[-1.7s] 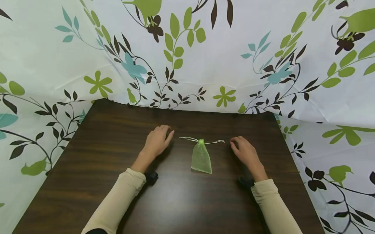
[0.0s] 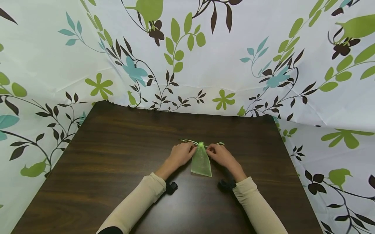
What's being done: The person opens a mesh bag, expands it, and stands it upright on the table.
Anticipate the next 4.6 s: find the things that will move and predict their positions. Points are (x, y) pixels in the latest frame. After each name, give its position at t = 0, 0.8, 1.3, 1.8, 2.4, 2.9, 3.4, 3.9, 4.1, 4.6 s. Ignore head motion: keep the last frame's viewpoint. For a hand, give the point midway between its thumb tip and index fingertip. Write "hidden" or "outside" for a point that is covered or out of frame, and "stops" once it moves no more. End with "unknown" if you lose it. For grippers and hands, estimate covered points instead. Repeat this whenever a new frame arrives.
green mesh drawstring bag: (201, 161) (204, 164) (201, 161) (200, 155) (199, 154) (201, 156) (198, 157) (198, 155) (201, 154) (202, 150)
left hand: (193, 152) (195, 156) (195, 151) (194, 145) (194, 143) (196, 144) (195, 145) (195, 143) (194, 142) (191, 138)
right hand: (205, 153) (206, 155) (206, 151) (209, 146) (208, 145) (207, 146) (203, 146) (205, 143) (208, 142) (214, 139)

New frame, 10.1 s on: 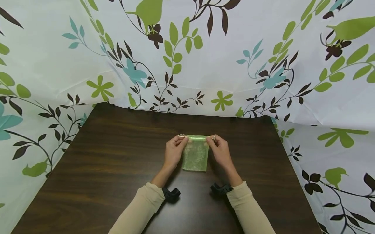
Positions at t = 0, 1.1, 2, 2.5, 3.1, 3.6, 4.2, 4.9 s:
left hand: (187, 138) (188, 139) (186, 138) (188, 144) (188, 143) (189, 148) stops
right hand: (205, 141) (206, 141) (203, 143) (205, 142) (202, 146) (204, 144) (203, 146) (201, 151)

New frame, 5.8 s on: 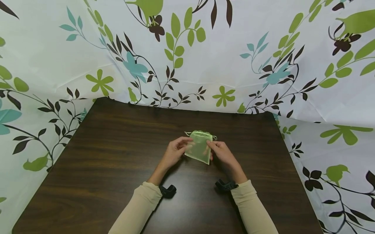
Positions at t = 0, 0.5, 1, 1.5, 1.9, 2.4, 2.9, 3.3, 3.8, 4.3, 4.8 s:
green mesh drawstring bag: (199, 146) (200, 149) (199, 147) (196, 147) (192, 145) (196, 146) (195, 148) (194, 151) (193, 153) (194, 154) (198, 152)
right hand: (205, 148) (205, 152) (204, 153) (197, 150) (193, 147) (195, 145) stops

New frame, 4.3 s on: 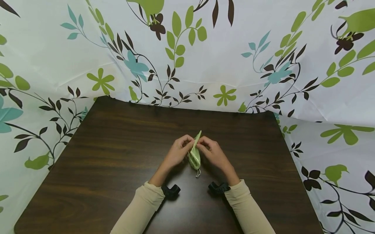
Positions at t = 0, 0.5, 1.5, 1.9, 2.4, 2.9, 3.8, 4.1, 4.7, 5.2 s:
green mesh drawstring bag: (195, 153) (199, 151) (193, 150) (195, 143) (196, 145) (196, 147) (193, 149) stops

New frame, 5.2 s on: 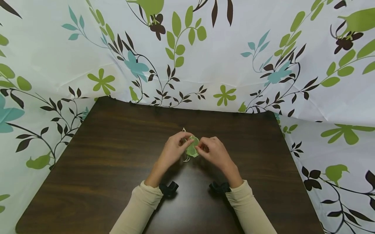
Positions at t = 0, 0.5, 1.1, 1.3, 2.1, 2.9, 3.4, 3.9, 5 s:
green mesh drawstring bag: (192, 146) (193, 145) (191, 142) (187, 135) (193, 139) (194, 144) (193, 142) (192, 145) (191, 132)
left hand: (192, 139) (190, 138) (187, 138) (188, 138) (186, 135) (187, 141) (186, 139) (187, 142) (190, 144)
right hand: (196, 150) (194, 147) (192, 149) (191, 148) (198, 140) (198, 139) (196, 141) (194, 143) (202, 136)

